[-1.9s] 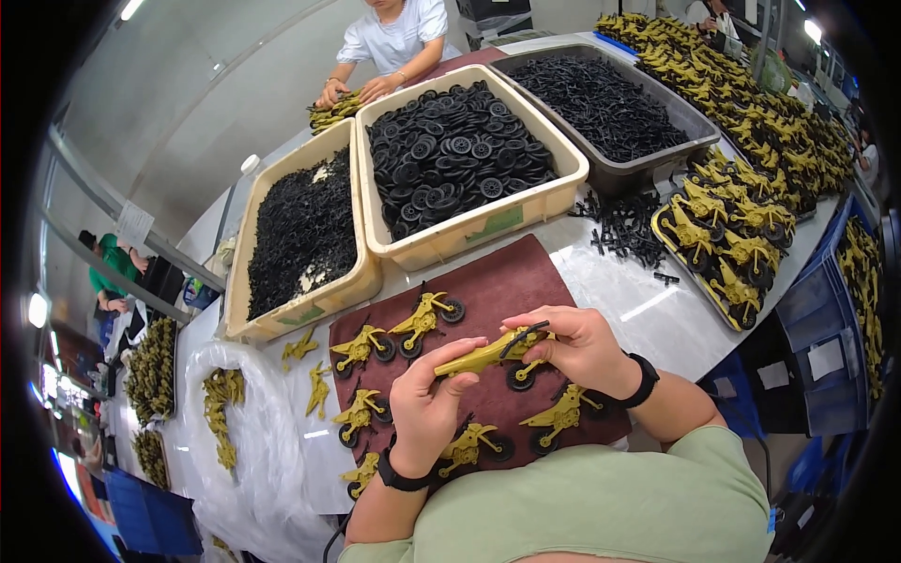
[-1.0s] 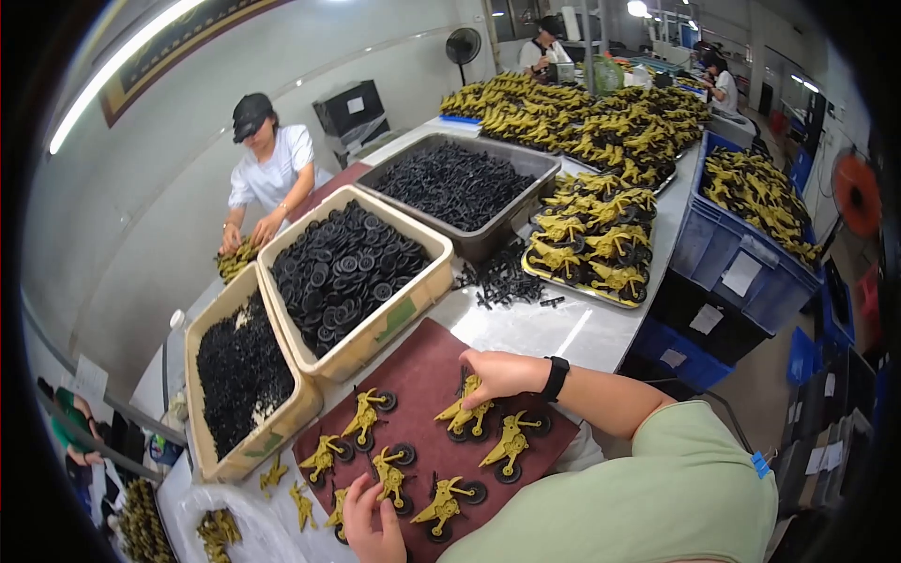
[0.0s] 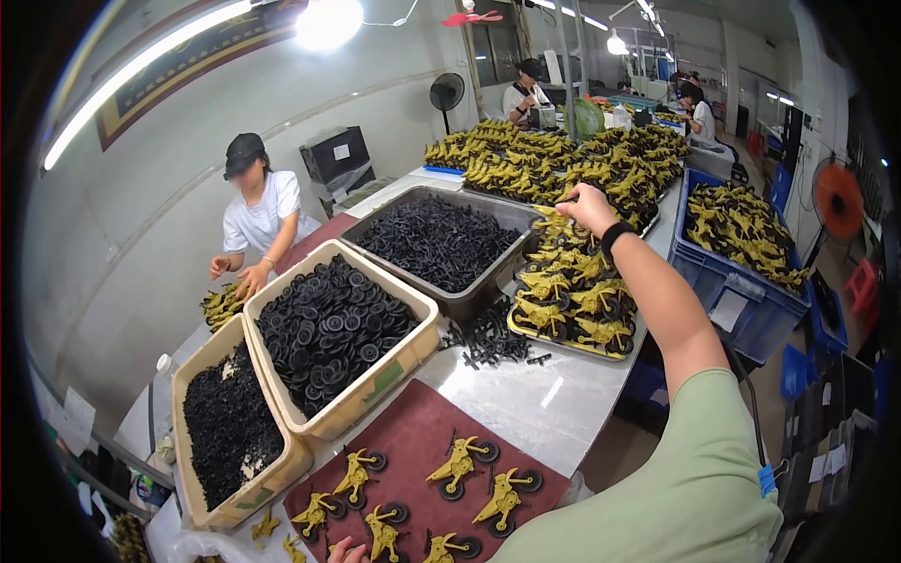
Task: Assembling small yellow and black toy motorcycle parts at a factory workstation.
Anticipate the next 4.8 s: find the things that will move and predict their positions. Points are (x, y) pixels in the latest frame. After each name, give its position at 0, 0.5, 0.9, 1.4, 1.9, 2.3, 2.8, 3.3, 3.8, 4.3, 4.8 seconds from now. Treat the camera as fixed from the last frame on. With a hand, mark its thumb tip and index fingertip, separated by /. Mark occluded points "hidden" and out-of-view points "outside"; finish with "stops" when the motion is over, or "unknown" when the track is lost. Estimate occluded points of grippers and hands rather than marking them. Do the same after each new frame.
yellow and black toy motorcycle: (460, 463) (460, 463) (460, 463) (479, 343) (558, 242) (557, 243) (554, 242) (555, 245) (557, 248) hidden hidden
yellow and black toy motorcycle: (504, 497) (504, 497) (504, 497) (504, 497) (504, 497) (504, 497) (504, 497) (504, 497) (503, 500) (550, 240) (552, 246)
left hand: (363, 559)/(362, 549) (362, 558)/(360, 548) (369, 553)/(365, 541) (368, 559)/(366, 551) (369, 560)/(368, 551) (372, 560)/(370, 550) (373, 560)/(372, 550) (383, 561)/(381, 551) outside/(388, 561) stops
right hand: (557, 210)/(572, 199) (575, 233)/(593, 230) (472, 379)/(461, 360) (491, 356)/(483, 330) (559, 250)/(568, 232) (567, 253)/(575, 245) (571, 249)/(572, 237) (526, 267)/(522, 250) (522, 502)/(497, 484) (551, 228)/(554, 223) (554, 248)/(558, 240)

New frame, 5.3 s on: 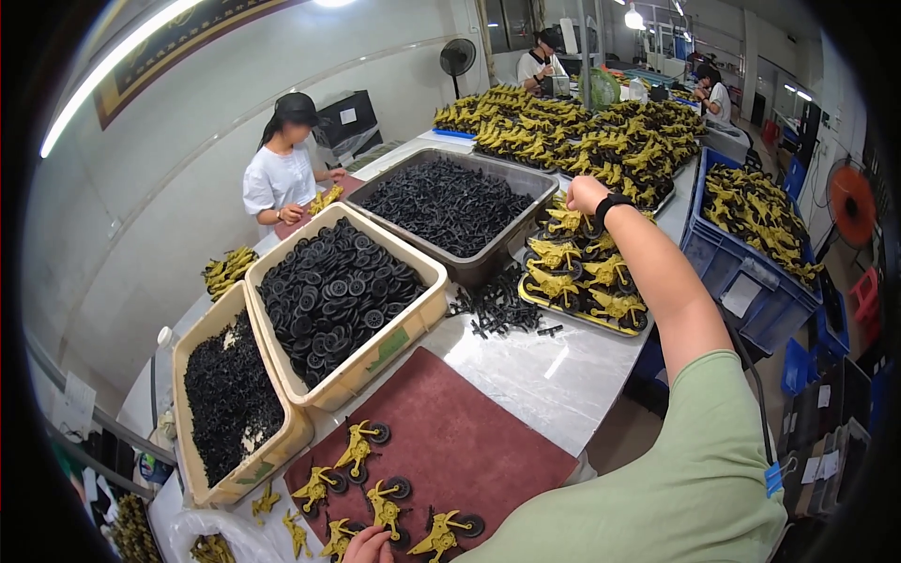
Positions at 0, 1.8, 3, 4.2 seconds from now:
yellow and black toy motorcycle: (442, 535) (544, 222) (578, 223) (589, 236)
right hand: (571, 206)/(571, 203) (553, 239)/(551, 216) (591, 249)/(596, 225) (541, 384)/(534, 360)

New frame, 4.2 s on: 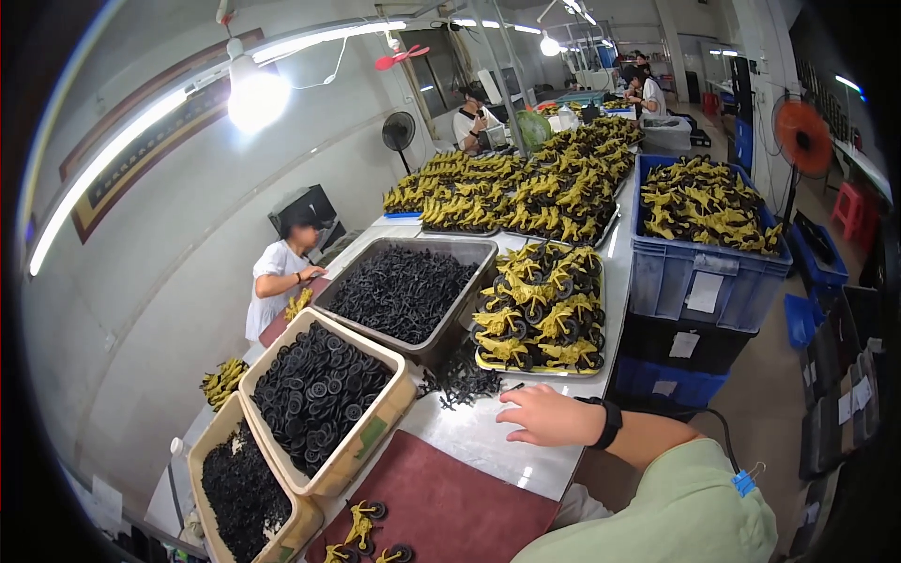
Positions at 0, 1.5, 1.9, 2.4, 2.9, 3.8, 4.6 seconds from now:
left hand: outside outside outside outside/(404, 560) outside/(406, 558) outside outside
right hand: (512, 441)/(501, 421) (525, 486)/(513, 456) (534, 481)/(522, 452) (546, 452)/(528, 426) (547, 453)/(530, 427) (535, 475)/(524, 444) (514, 480)/(506, 452)

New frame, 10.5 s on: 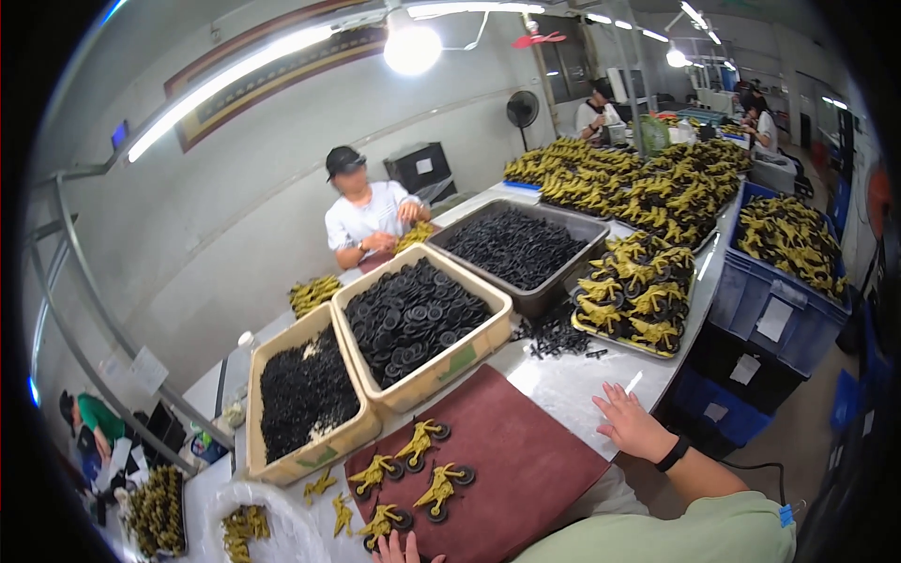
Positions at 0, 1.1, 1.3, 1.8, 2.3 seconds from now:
left hand: (440, 558)/(410, 535) (502, 441)/(508, 431) (547, 413)/(547, 408) (592, 379)/(591, 378) (572, 393)/(567, 392)
right hand: (596, 434)/(592, 404) (620, 442)/(596, 427) (650, 418)/(635, 409) (662, 411)/(651, 425) (652, 408)/(646, 417)

